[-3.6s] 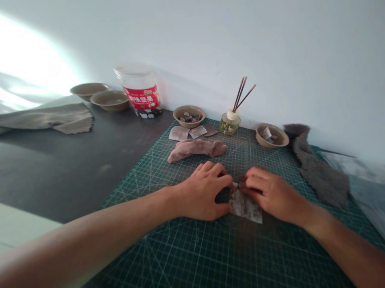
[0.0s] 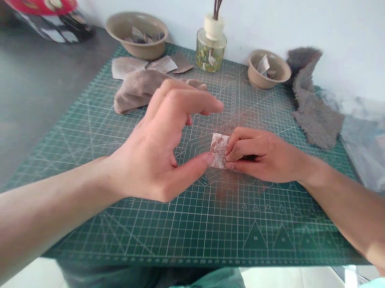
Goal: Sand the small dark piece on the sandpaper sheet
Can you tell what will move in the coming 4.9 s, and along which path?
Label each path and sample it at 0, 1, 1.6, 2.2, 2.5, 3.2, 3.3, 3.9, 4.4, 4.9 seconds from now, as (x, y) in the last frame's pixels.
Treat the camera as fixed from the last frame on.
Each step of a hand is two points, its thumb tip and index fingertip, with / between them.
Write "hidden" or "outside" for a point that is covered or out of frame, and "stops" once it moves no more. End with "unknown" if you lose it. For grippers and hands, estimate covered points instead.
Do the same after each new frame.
small dark flat piece: (227, 159) (227, 152) (231, 143) (231, 143) (232, 133) (223, 161) (224, 143) (229, 136) (223, 159) (235, 134)
left hand: (211, 153)/(216, 109) (210, 163)/(215, 145) (209, 163)/(212, 146) stops
right hand: (228, 166)/(231, 170) (228, 156)/(233, 163) (232, 153)/(236, 160) (232, 153)/(237, 160) (232, 146)/(238, 152) (231, 154)/(233, 161) (233, 149)/(234, 155) (232, 149)/(235, 155) (229, 154)/(235, 160) (232, 152)/(236, 158)

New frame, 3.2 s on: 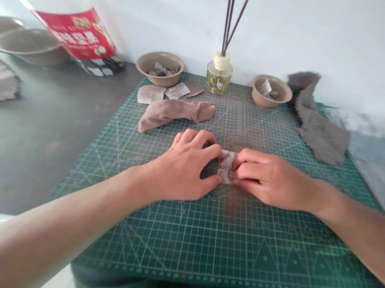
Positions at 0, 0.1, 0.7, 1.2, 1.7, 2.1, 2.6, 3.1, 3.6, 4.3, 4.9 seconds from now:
small dark flat piece: (231, 175) (232, 158) (236, 151) (231, 173) (242, 149) (231, 179) (236, 152) (228, 158) (227, 174) (238, 149) (249, 132)
left hand: (218, 177)/(220, 159) (219, 177)/(220, 159) (218, 177)/(221, 159) (218, 178)/(219, 159) (217, 177)/(219, 159) (217, 177)/(219, 159) (218, 177)/(220, 159) (218, 178)/(220, 160) (219, 177)/(220, 160) (218, 178)/(220, 160) (240, 146)/(244, 132)
right hand: (239, 168)/(240, 175) (240, 163)/(241, 170) (239, 163)/(242, 169) (236, 168)/(242, 174) (239, 167)/(243, 173) (238, 169)/(241, 175) (237, 167)/(240, 173) (238, 162)/(239, 168) (234, 169)/(237, 175) (239, 165)/(242, 171) (255, 137)/(254, 130)

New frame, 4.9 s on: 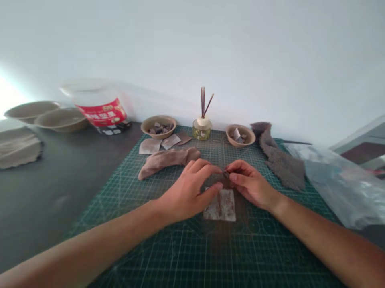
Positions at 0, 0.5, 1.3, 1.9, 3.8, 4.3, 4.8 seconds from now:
small dark flat piece: (226, 174) (229, 161) (230, 167) (232, 167) (230, 170) (229, 172) (229, 189)
left hand: (220, 186)/(222, 173) (224, 168)/(231, 160) (234, 175)/(236, 164) (231, 170)/(234, 170) unknown
right hand: (230, 177)/(230, 171) (237, 161)/(237, 163) (238, 168)/(237, 166) (236, 170)/(236, 167) (232, 170)/(234, 168) (231, 168)/(234, 169) (230, 194)/(230, 190)

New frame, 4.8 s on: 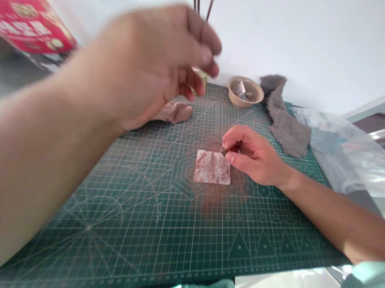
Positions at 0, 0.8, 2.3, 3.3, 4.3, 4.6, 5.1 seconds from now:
small dark flat piece: (225, 152) (213, 166) (208, 176) (206, 167) (215, 154) (216, 162) (210, 150)
left hand: (205, 66)/(215, 71) (196, 176)/(201, 158) (198, 181)/(197, 161) stops
right hand: (226, 158)/(227, 153) (220, 171)/(214, 173) (214, 172)/(215, 178) (215, 169)/(214, 175) (216, 165)/(218, 170) (217, 170)/(220, 176) (218, 159)/(220, 165)

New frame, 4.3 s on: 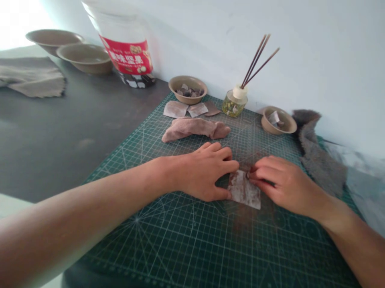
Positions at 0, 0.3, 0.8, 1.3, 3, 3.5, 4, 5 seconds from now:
small dark flat piece: (248, 175) (248, 182) (245, 170) (238, 192) (271, 186) stops
left hand: (231, 197)/(231, 176) (230, 197)/(231, 177) (229, 198)/(231, 176) (229, 198)/(231, 177) (272, 195)/(273, 176) (269, 197)/(271, 179) (267, 193)/(269, 175) (267, 195)/(267, 175)

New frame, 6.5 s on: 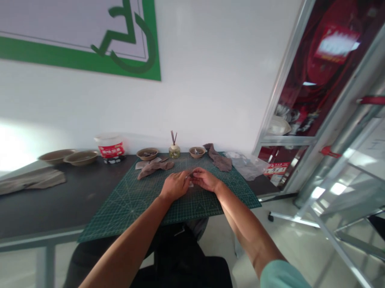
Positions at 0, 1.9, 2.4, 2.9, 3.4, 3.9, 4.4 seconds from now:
small dark flat piece: (191, 175) hidden hidden (192, 171) (191, 172) (187, 177) (182, 182)
left hand: (190, 180)/(188, 175) (180, 175)/(178, 180) (180, 175)/(178, 181) (181, 177)/(180, 177) (183, 178)/(184, 178) (179, 184)/(184, 178) (177, 187)/(179, 181)

